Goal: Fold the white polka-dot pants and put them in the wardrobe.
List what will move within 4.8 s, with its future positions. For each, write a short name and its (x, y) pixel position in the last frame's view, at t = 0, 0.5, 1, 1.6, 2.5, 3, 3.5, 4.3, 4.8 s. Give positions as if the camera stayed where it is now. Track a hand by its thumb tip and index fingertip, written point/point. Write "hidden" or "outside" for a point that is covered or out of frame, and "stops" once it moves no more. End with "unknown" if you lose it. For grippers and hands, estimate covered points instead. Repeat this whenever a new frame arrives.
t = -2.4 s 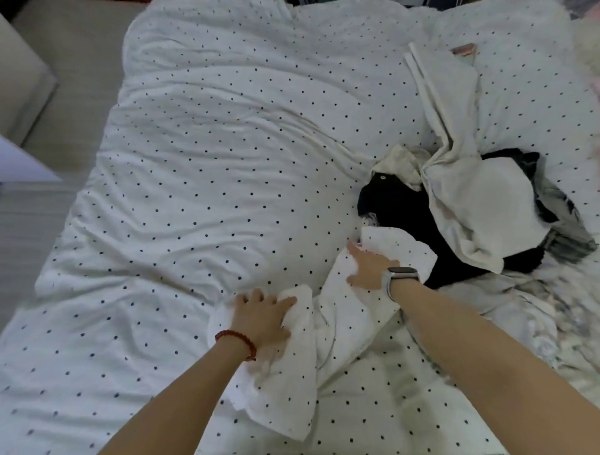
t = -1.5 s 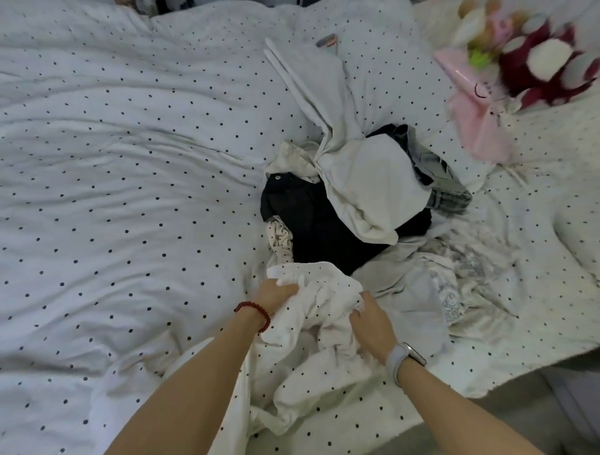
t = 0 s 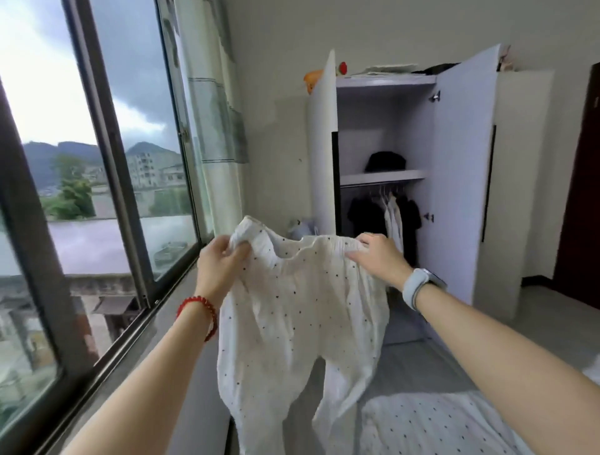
white polka-dot pants: (300, 328) (311, 432) (329, 449) outside (304, 422) (299, 355) (502, 312) outside outside
left hand: (247, 242)/(245, 251) (253, 305)/(255, 317) (254, 311)/(258, 323) (316, 336)/(313, 352) (280, 317)/(294, 313) (289, 241)/(305, 228) (461, 193)/(488, 185) outside (576, 454)/(577, 454)
right hand: (346, 248)/(353, 251) (373, 306)/(375, 307) (386, 322)/(393, 328) (334, 348)/(332, 349) (341, 316)/(356, 290) (351, 269)/(352, 261) (557, 207)/(559, 213) outside outside

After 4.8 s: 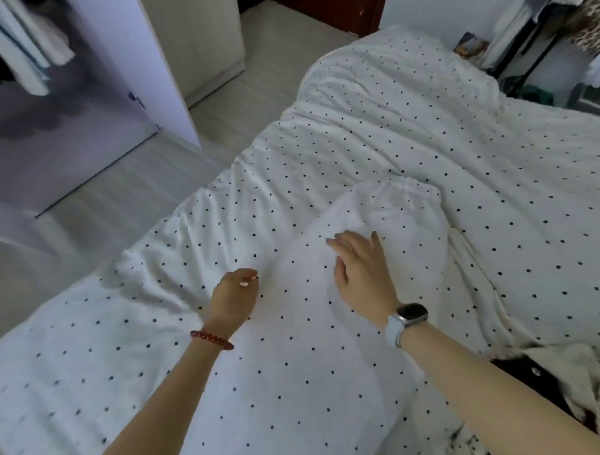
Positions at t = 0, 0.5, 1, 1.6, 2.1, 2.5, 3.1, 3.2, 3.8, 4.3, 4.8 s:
white polka-dot pants: (328, 342) (306, 391) (295, 380) (296, 387) (296, 387) (296, 387) (374, 296) (373, 293) (323, 353) (308, 376) (328, 362)
left hand: (251, 276)/(255, 268) (217, 391)/(226, 384) outside outside/(248, 436) (321, 387)/(315, 349) (369, 256)/(367, 224) (387, 230)/(387, 204) (386, 231)/(387, 206) (306, 283)/(345, 241) (315, 349)/(325, 333) (354, 299)/(361, 268)
right hand: (341, 257)/(331, 245) (292, 334)/(286, 311) outside/(183, 416) (302, 402)/(302, 367) (362, 306)/(359, 275) (385, 237)/(382, 214) (428, 193)/(432, 208) (425, 199)/(431, 199) (392, 316)/(375, 283) (392, 375)/(379, 363) (361, 318)/(373, 287)

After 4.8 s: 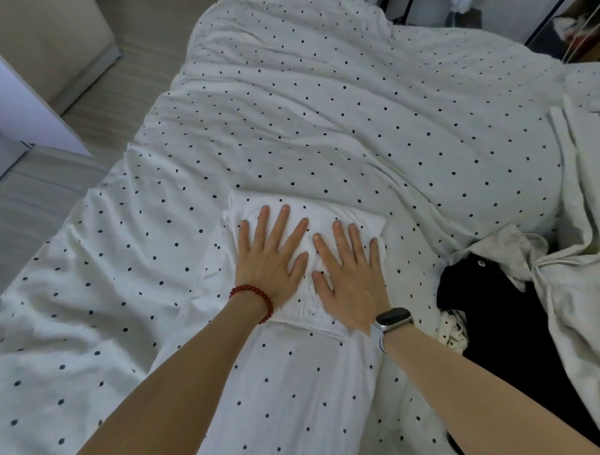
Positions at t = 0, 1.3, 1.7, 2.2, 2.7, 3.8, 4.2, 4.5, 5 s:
white polka-dot pants: (295, 328) outside outside outside outside (248, 445) (269, 294) (270, 343) (281, 333)
left hand: (303, 253)/(301, 219) (223, 370)/(218, 327) outside outside/(228, 453) (245, 409)/(247, 361) (220, 353)/(225, 322) (219, 178)/(225, 145) (182, 277)/(217, 264) (221, 348)/(226, 319)
right hand: (316, 271)/(319, 235) (305, 322)/(295, 292) outside outside (295, 433)/(299, 376) (319, 377)/(318, 350) (388, 160)/(390, 137) (356, 332)/(350, 308) (323, 372)/(315, 337)

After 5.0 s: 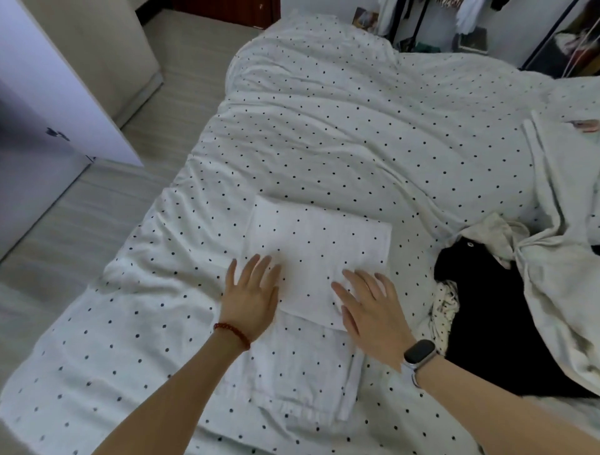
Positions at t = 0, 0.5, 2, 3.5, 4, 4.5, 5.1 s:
white polka-dot pants: (309, 300) (309, 300) (291, 367) (284, 371) (280, 347) (241, 356) outside
left hand: (274, 288)/(274, 273) (261, 245)/(249, 224) (267, 393)/(241, 354) (211, 382)/(189, 370) (207, 351)/(178, 349) (162, 398)/(147, 342) unknown
right hand: (343, 302)/(337, 282) (362, 251)/(365, 233) (295, 345)/(302, 309) (341, 364)/(324, 309) (321, 303)/(321, 301) (262, 312)/(251, 268) unknown

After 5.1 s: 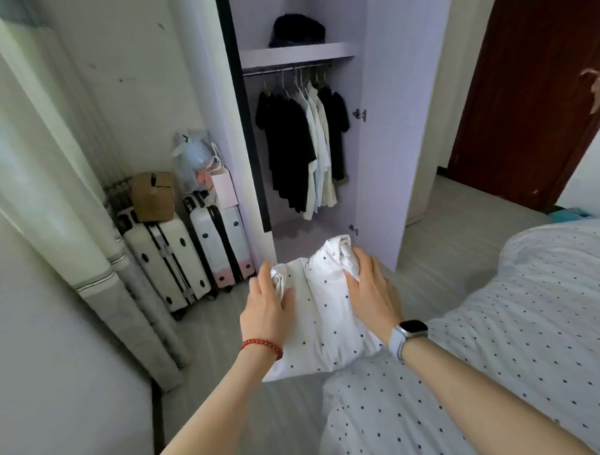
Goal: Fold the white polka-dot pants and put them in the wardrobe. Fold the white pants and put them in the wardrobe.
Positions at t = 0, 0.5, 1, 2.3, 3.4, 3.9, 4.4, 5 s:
white polka-dot pants: (321, 311) (285, 210) (332, 120) (260, 40) (260, 44) (260, 44) hidden hidden
left hand: (287, 284)/(267, 259) (267, 194)/(254, 173) (309, 114)/(308, 95) (239, 26)/(232, 7) outside (280, 48)/(278, 45) (292, 147)/(286, 153) (276, 323)/(272, 327)
right hand: (347, 270)/(349, 248) (316, 181)/(323, 170) (355, 105)/(359, 100) (268, 23)/(268, 11) (272, 9)/(267, 7) (297, 62)/(292, 62) (297, 151)/(295, 155) (247, 285)/(250, 297)

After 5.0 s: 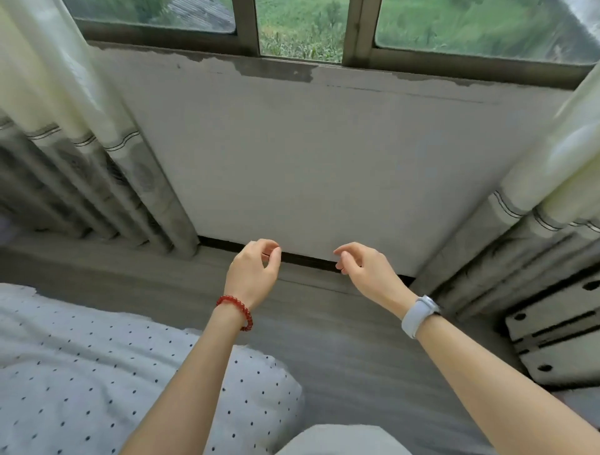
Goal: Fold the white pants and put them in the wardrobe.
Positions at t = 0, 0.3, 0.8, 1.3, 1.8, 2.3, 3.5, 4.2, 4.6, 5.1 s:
left hand: (276, 247)/(281, 247) (237, 208)/(239, 207) (105, 187)/(106, 188) outside outside outside outside unknown
right hand: (343, 251)/(331, 253) (298, 196)/(289, 201) (159, 172)/(154, 182) outside outside outside outside unknown

